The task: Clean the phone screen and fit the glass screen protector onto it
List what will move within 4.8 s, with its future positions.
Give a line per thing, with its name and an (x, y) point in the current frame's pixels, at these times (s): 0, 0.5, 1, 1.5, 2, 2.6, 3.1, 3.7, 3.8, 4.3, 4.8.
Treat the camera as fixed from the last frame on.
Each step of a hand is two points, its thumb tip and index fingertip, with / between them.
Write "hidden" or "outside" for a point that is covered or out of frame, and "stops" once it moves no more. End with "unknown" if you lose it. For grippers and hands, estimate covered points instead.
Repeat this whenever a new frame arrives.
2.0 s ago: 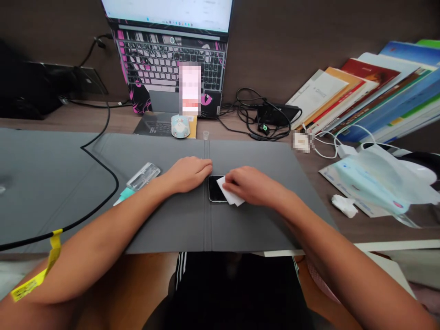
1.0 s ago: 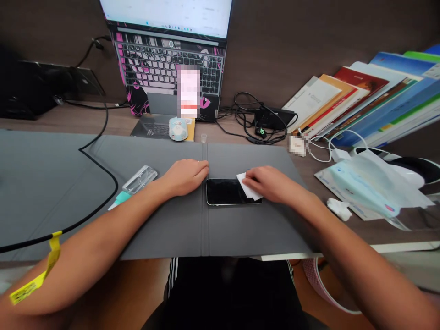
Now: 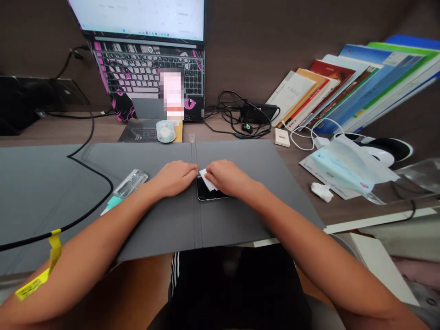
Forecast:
folded white tissue: (208, 180) (229, 188) (216, 188) (245, 195) (247, 192) (211, 180) (205, 186) (210, 182) (211, 188) (239, 183) (232, 186)
left hand: (196, 171)/(190, 181) (204, 170)/(198, 179) (203, 168)/(196, 178) (204, 170)/(195, 180) (205, 171)/(196, 180) (201, 164)/(192, 175) (200, 165)/(188, 177) (201, 167)/(190, 179) (201, 167)/(190, 180) (202, 167)/(193, 179) (203, 166)/(194, 176)
right hand: (207, 173)/(212, 180) (224, 185)/(228, 193) (197, 203)/(205, 187) (224, 228)/(232, 189) (223, 218)/(235, 182) (175, 216)/(198, 173) (169, 221)/(194, 179) (178, 216)/(198, 177) (181, 225)/(199, 183) (209, 207)/(225, 176) (208, 218)/(217, 180)

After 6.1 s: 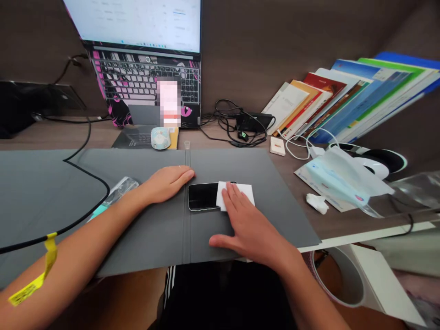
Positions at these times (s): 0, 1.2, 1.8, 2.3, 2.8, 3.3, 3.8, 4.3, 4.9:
folded white tissue: (235, 196) (248, 191) (261, 176) stops
clear glass screen protector: (212, 196) (212, 196) (203, 191) (201, 195) (200, 195) stops
left hand: (194, 172)/(193, 181) (202, 214)/(197, 186) (197, 210)/(192, 180) (199, 211)/(195, 183) (196, 211)/(201, 179) (197, 214)/(200, 181) stops
right hand: (207, 242)/(221, 189) (247, 200)/(237, 190) (198, 208)/(195, 184) (188, 214)/(190, 188) (182, 217)/(188, 188) (182, 223)/(189, 186) (182, 224)/(190, 189) (184, 229)/(189, 185) (185, 230)/(186, 187)

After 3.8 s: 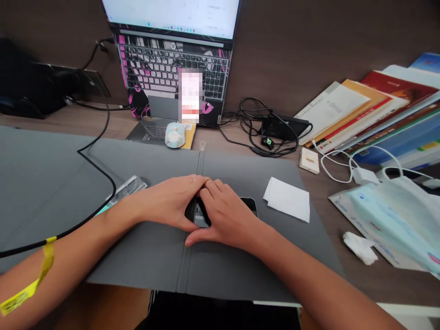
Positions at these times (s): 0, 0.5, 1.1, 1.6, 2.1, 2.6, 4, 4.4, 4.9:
clear glass screen protector: (207, 212) (206, 214) (206, 213) (206, 213) (206, 213) (207, 211) (228, 183) (226, 187) (226, 187)
left hand: (203, 234)/(211, 193) (202, 236)/(208, 195) (202, 236)/(207, 196) (202, 237)/(208, 197) (202, 237)/(209, 197) (201, 233)/(215, 196) (203, 176)/(209, 172) (207, 184)/(209, 161) (203, 185)/(201, 191)
right hand: (180, 245)/(197, 200) (182, 252)/(196, 196) (184, 252)/(193, 197) (182, 249)/(195, 198) (181, 244)/(196, 196) (184, 250)/(193, 194) (251, 164)/(248, 178) (265, 164)/(260, 167) (270, 198)/(274, 188)

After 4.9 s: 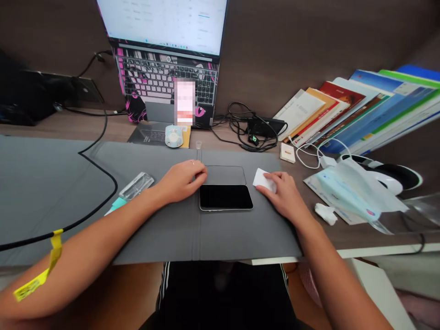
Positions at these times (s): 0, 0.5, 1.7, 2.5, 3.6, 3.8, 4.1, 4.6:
folded white tissue: (265, 182) (244, 209) (238, 206) (225, 205) (217, 198) (216, 208) (251, 208) (268, 176)
left hand: (206, 175)/(203, 181) (204, 178)/(199, 185) (204, 172)/(204, 176) (202, 171)/(206, 166) (201, 169)/(208, 165) (203, 170)/(207, 170) (203, 172)/(205, 170) (204, 173)/(206, 167)
right hand: (259, 182)/(261, 175) (220, 230)/(229, 198) (212, 262)/(220, 199) (197, 255)/(206, 199) (192, 221)/(201, 192) (213, 223)/(201, 204) (256, 223)/(233, 203) (277, 187)/(260, 173)

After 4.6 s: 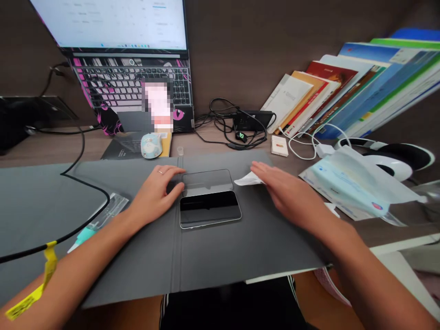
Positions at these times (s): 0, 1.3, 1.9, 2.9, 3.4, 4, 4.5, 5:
folded white tissue: (251, 179) (238, 180) stops
clear glass screen protector: (208, 182) (209, 180) (209, 180) (210, 183) (207, 199) (210, 208) stops
left hand: (182, 183)/(186, 175) (185, 179)/(184, 168) (181, 175)/(180, 162) (179, 180)/(181, 171) (195, 228)/(200, 186) (194, 228)/(195, 195) (193, 226)/(193, 197) (193, 225)/(193, 199)
right hand: (266, 188)/(246, 175) (229, 164)/(232, 174) (228, 160)/(230, 166) (236, 166)/(222, 189) (230, 209)/(216, 184) (236, 215)/(222, 191) (235, 217)/(220, 193) (236, 217)/(220, 194)

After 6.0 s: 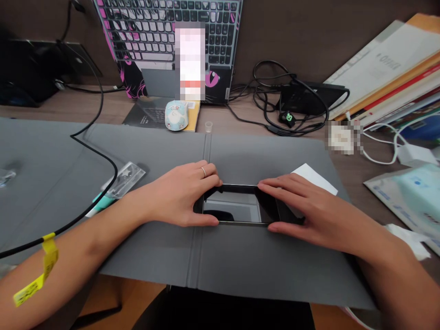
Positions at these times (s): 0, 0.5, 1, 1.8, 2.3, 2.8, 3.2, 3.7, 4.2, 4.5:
folded white tissue: (308, 182) (308, 182) (308, 182) (308, 182) (299, 200) (296, 197) (296, 197) (257, 222) (222, 222) (213, 224)
left hand: (218, 221)/(221, 188) (218, 222)/(221, 189) (219, 221)/(221, 189) (218, 220)/(220, 189) (219, 224)/(218, 189) (214, 207)/(222, 184) stops
right hand: (271, 224)/(255, 188) (284, 197)/(266, 186) (273, 218)/(259, 187) (280, 203)/(264, 183) (291, 185)/(289, 185) (293, 177)/(291, 177) (293, 177)/(292, 177) (269, 192)/(266, 193) (233, 200)/(230, 201) (217, 201)/(219, 209)

